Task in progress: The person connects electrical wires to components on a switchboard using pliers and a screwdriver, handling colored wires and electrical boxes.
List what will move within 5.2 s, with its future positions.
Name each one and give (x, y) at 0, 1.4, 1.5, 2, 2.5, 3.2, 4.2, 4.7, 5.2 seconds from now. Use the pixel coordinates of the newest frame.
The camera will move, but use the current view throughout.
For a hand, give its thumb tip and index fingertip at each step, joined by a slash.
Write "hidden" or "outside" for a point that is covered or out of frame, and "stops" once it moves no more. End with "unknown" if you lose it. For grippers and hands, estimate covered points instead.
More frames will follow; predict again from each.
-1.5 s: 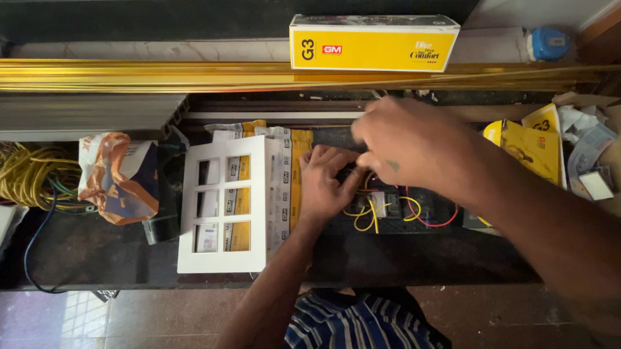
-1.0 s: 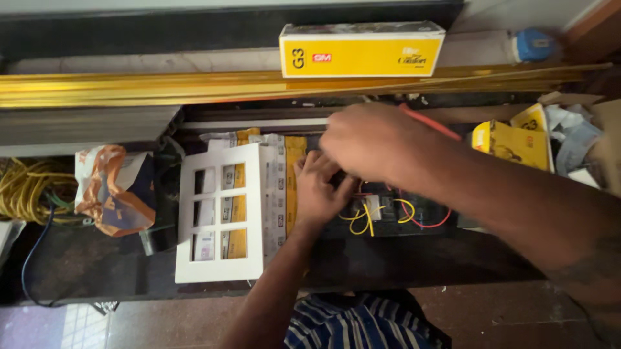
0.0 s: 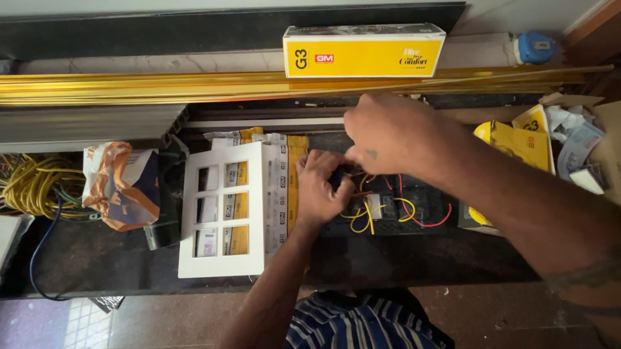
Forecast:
yellow-handled screwdriver: hidden (377, 152) (384, 144) (395, 124) (397, 115) (385, 115) (384, 161) (375, 161) (366, 164)
looped red wire: (422, 213) (412, 198) (411, 195) (410, 185) (410, 180) (394, 180) (397, 187) stops
left hand: (348, 179)/(348, 163) (359, 178)/(356, 160) (360, 178)/(356, 160) (359, 179)/(356, 163) (360, 179)/(360, 164) (362, 174)/(356, 168) (365, 181)/(353, 166) stops
right hand: (357, 162)/(375, 144) (387, 175)/(393, 161) (386, 168)/(387, 160) (385, 153)/(391, 153) (383, 143)/(397, 151) (367, 153)/(385, 157) (388, 167)/(392, 153) (374, 164)/(386, 158) (368, 158)/(384, 149)

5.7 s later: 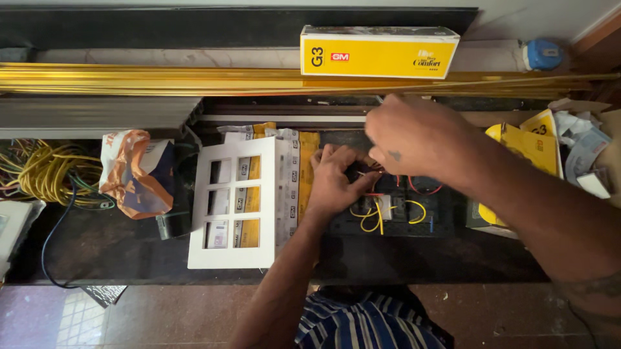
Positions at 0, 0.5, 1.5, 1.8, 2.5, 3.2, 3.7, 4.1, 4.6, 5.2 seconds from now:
yellow-handled screwdriver: (381, 160) (385, 159) (446, 102) (478, 95) (399, 105) (432, 158) (420, 157) (411, 149) (400, 140) hidden
looped red wire: (411, 183) (411, 183) (413, 167) (421, 146) (361, 123) stops
right hand: (381, 156)/(396, 145) (391, 161)/(398, 151) (406, 138)/(415, 139) (443, 89)/(452, 115) (391, 131)/(400, 114) (429, 170)/(443, 150) (421, 166)/(431, 156) (393, 154)/(396, 148) (402, 154)/(414, 142) (403, 146)/(404, 138)

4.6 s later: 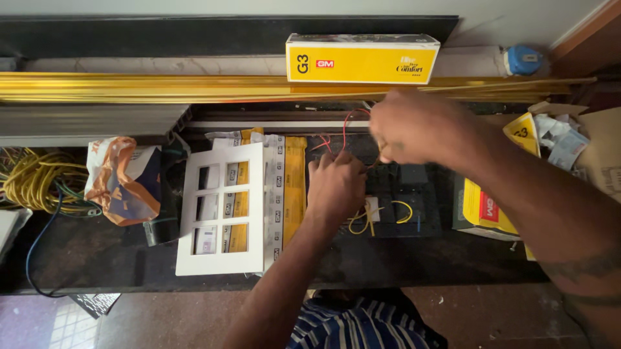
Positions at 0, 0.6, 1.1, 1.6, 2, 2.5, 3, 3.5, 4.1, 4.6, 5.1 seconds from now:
yellow-handled screwdriver: (381, 145) hidden hidden hidden (380, 154) (379, 145) (387, 139) (396, 134) (400, 124) (396, 140) (405, 137)
looped red wire: (343, 128) (343, 128) (343, 128) (343, 128) (343, 128) (343, 128) (343, 128) (343, 129) (329, 123) (316, 119) (304, 115)
left hand: (363, 176)/(362, 172) (358, 172)/(354, 170) (355, 173)/(354, 170) (356, 172)/(353, 170) (364, 172)/(357, 172) (363, 176)/(354, 173) (344, 161)/(339, 165) (318, 140)/(318, 131) (330, 137)/(305, 107) (323, 127)/(322, 133) (367, 159)/(365, 137)
right hand: (383, 159)/(394, 147) (384, 151)/(385, 143) (378, 152)/(391, 140) (379, 153)/(390, 145) (393, 146)/(385, 148) (380, 154)/(394, 148) (377, 156)/(392, 145) (411, 142)/(430, 142) (394, 152)/(399, 147) (392, 162)/(392, 159) (417, 153)/(421, 135)

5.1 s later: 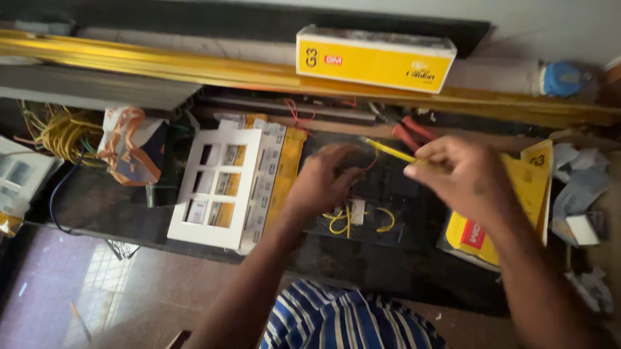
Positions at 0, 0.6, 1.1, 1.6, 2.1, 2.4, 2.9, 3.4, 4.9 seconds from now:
yellow-handled screwdriver: (400, 154) (423, 178) (425, 183) (409, 182) hidden hidden hidden (371, 152) (400, 147)
left hand: (358, 172)/(358, 149) (375, 154)/(376, 147) (386, 132)/(387, 123) (349, 137)/(359, 126) (370, 195)/(365, 174) (374, 194)/(371, 167) (376, 189)/(377, 161) (378, 172)/(381, 163) (360, 168)/(380, 163)
right hand: (409, 173)/(418, 153) (420, 186)/(432, 170) (414, 190)/(429, 176) (400, 191)/(411, 178) (378, 180)/(392, 168) (391, 177)/(399, 164) (339, 127)/(369, 139) (378, 103)/(367, 141) (376, 153)/(391, 144)

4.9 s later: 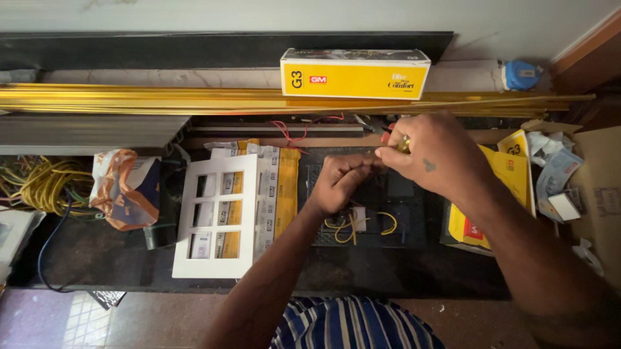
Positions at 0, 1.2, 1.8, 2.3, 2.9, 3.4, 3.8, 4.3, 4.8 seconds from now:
yellow-handled screwdriver: (401, 147) (405, 160) (403, 158) (388, 164) (389, 170) (373, 175) (370, 179) (360, 186) (363, 183)
left hand: (363, 171)/(381, 165) (372, 151)/(366, 145) (358, 192)/(361, 177) (355, 193)/(364, 168) (351, 198)/(347, 195) (350, 199)/(346, 195) (351, 201)/(346, 197) (350, 200)/(345, 198) (353, 201)/(346, 203)
right hand: (379, 155)/(391, 145) (389, 165)/(403, 159) (383, 161)/(398, 156) (374, 173)/(386, 164) (382, 186)/(394, 171) (383, 181)/(378, 170) (381, 182)/(376, 173) (370, 184)/(376, 176) (362, 182)/(373, 170)

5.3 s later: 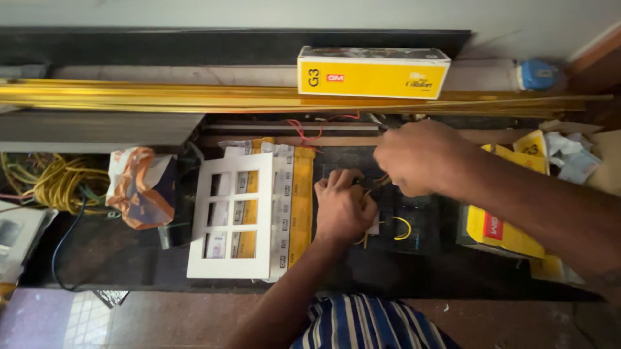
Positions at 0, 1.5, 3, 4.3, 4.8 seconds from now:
short yellow wire: (367, 193) (354, 193) (303, 151) stops
left hand: (366, 198)/(361, 199) (360, 205)/(350, 209) (355, 189)/(344, 188) (361, 221)/(359, 201) (363, 221)/(358, 201)
right hand: (408, 176)/(408, 176) (381, 180)/(397, 166) (372, 204)/(375, 187) (372, 208)/(373, 197) (378, 202)/(378, 197)

